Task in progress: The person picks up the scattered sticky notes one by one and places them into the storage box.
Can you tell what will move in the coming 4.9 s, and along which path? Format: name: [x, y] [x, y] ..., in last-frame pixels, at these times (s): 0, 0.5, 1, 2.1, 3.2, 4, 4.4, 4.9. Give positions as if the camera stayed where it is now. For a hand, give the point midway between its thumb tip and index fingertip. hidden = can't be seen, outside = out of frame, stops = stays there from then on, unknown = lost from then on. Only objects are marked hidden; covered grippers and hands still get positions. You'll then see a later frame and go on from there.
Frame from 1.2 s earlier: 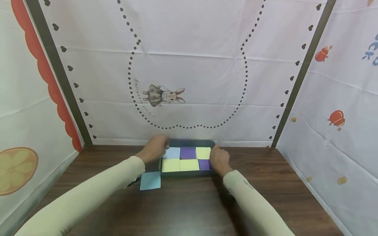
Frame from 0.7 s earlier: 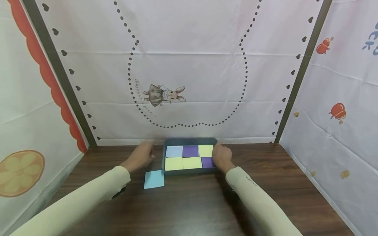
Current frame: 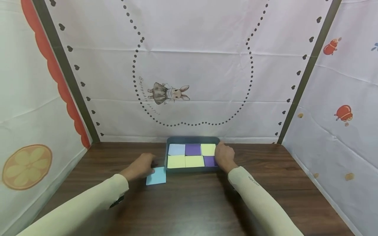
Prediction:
sky-blue sticky note pad: [156, 176] [157, 175] [156, 175] [158, 173] [179, 151] [181, 158] [177, 161] [176, 162]
left hand: [149, 167] [148, 167] [148, 167] [151, 163] [170, 143] [173, 150] [170, 152] [170, 154]

